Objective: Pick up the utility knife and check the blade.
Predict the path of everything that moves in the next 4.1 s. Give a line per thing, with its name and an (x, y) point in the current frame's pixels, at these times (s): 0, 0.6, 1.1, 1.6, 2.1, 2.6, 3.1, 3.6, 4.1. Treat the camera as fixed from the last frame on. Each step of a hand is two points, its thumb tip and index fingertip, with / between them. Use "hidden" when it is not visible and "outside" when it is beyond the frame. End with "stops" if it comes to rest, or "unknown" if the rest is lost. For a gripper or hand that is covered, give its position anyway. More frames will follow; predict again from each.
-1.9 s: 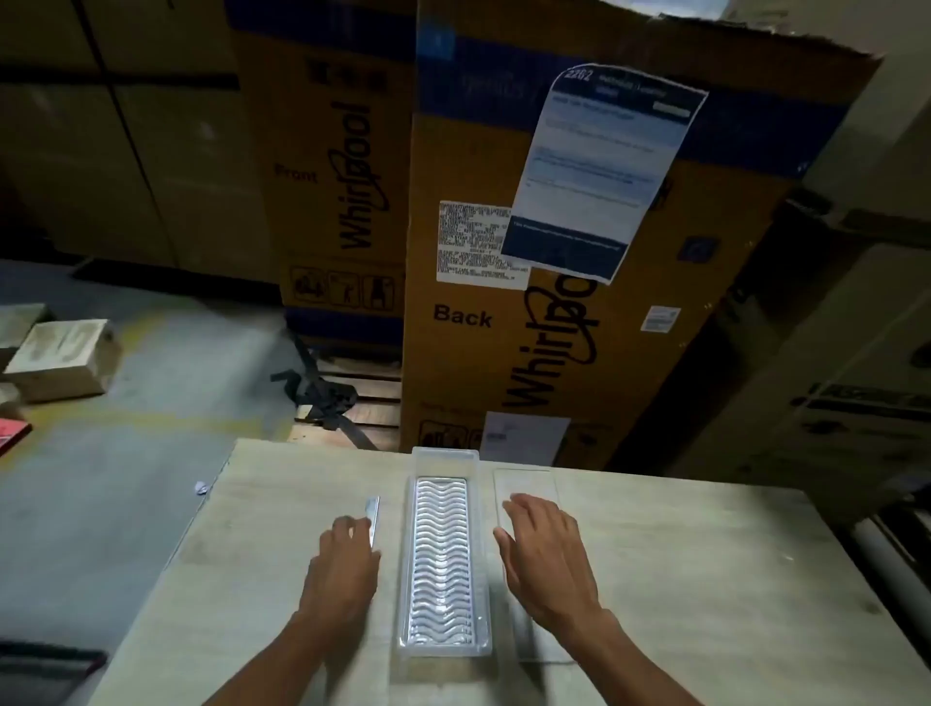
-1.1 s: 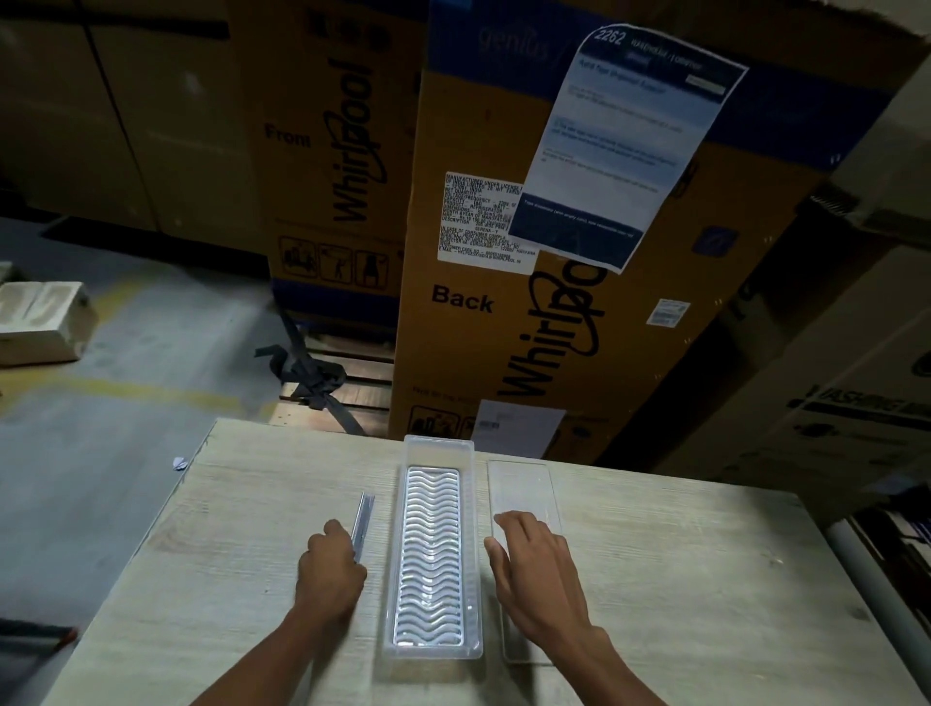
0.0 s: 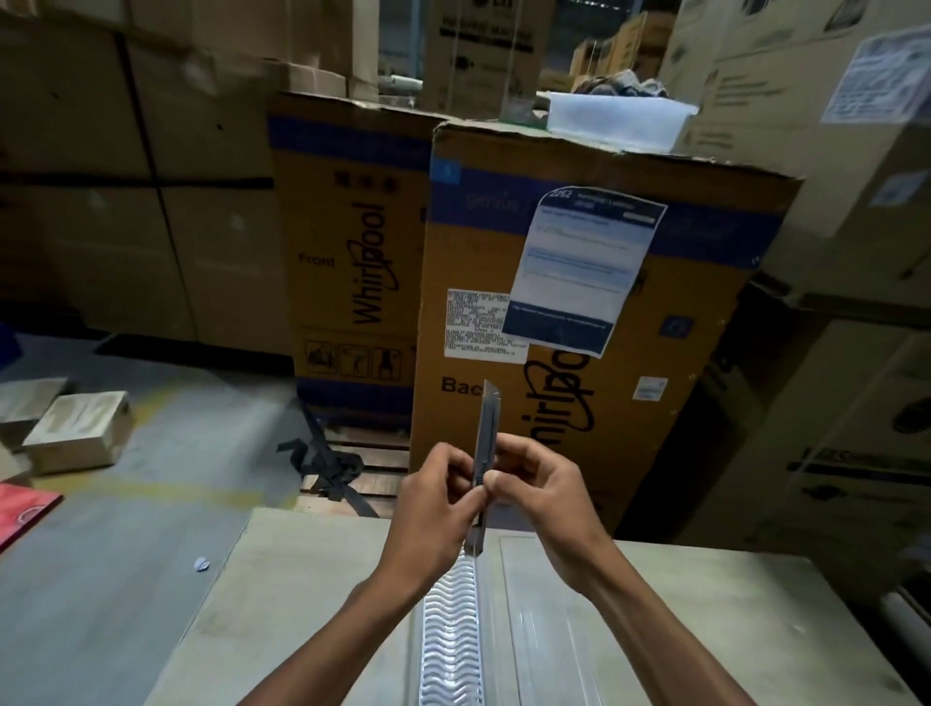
metal utility knife: (483, 469) (484, 454) (485, 437) (481, 415) (480, 396) (473, 394) (466, 370) (458, 358) (453, 358)
left hand: (491, 483)/(478, 474) (486, 474)/(484, 453) (487, 455)/(483, 448) (485, 444)/(477, 433) (488, 432)/(480, 421) (485, 423)/(478, 415) (487, 393)/(479, 378) (457, 346)/(470, 355) (461, 355)/(465, 357)
right hand: (487, 479)/(485, 441) (488, 446)/(486, 420) (483, 427)/(495, 372) (485, 376)/(501, 317) (489, 348)/(503, 287) (483, 357)/(497, 293) (466, 363)/(494, 290) (467, 388)/(482, 315) (457, 408)/(479, 324)

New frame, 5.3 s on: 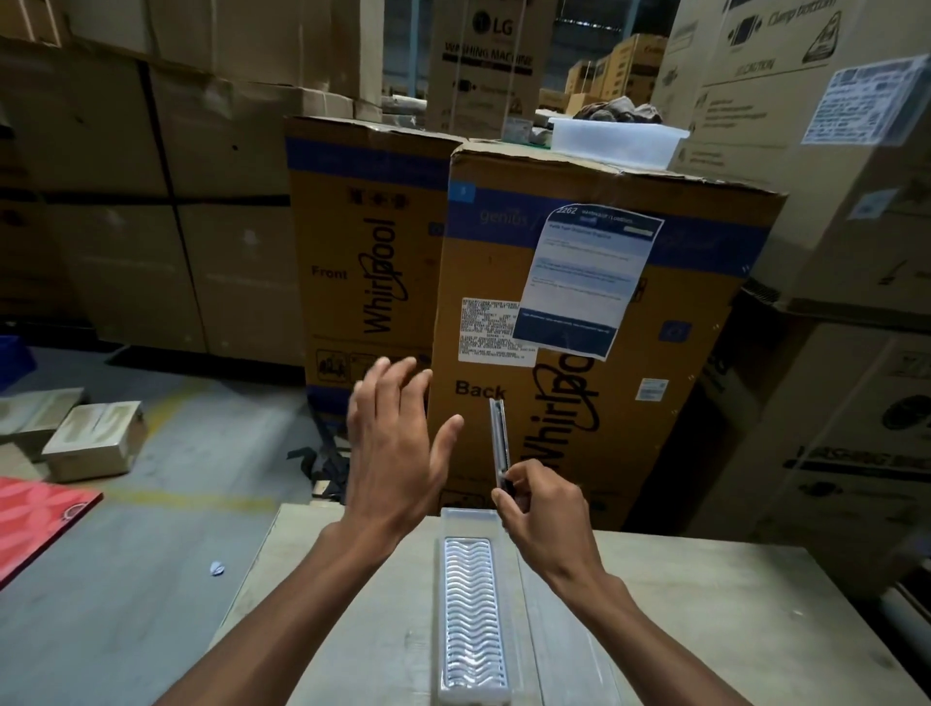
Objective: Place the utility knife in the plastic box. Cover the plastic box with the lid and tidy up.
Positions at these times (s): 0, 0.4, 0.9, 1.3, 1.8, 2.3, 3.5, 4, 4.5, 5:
metal utility knife: (502, 459) (489, 547) (480, 587) (470, 588) (466, 595) stops
clear plastic lid: (564, 640) (564, 640) (564, 640) (564, 640) (564, 640) (564, 640) (553, 516) (495, 564) (487, 580) (478, 600)
left hand: (456, 412)/(425, 374) (444, 400)/(408, 345) (456, 488)/(425, 436) (455, 507)/(424, 468) (447, 513)/(418, 478) (442, 528)/(415, 498) (465, 527)/(455, 500) (442, 609)/(444, 580) (443, 619)/(438, 598) (438, 615)/(439, 599)
right hand: (493, 490)/(504, 476) (479, 570)/(486, 559) (468, 609)/(479, 593) (474, 611)/(471, 598) (472, 617)/(468, 595) (523, 540)/(525, 538) (583, 506)/(578, 488) (527, 561)/(520, 537) (518, 573)/(520, 548) (508, 599)/(515, 564)

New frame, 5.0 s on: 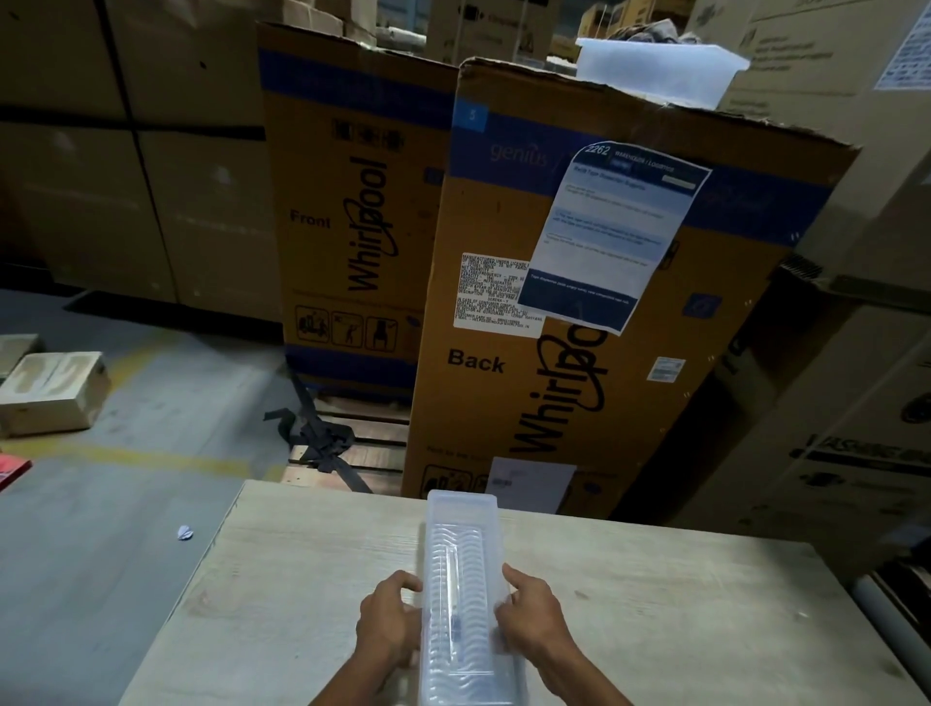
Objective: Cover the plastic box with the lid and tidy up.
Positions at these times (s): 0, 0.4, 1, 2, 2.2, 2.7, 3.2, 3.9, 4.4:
left hand: (420, 620)/(422, 601) (397, 623)/(420, 610) (440, 617)/(439, 579) (441, 703)/(436, 575) (442, 685)/(437, 576) (438, 672)/(435, 565) (432, 622)/(438, 554) (431, 626)/(441, 521) (436, 618)/(439, 556)
right hand: (501, 603)/(509, 561) (490, 615)/(505, 566) (498, 609)/(505, 594) (491, 689)/(489, 574) (490, 686)/(487, 573) (505, 684)/(491, 581) (498, 630)/(487, 552) (496, 635)/(489, 523) (503, 625)/(489, 551)

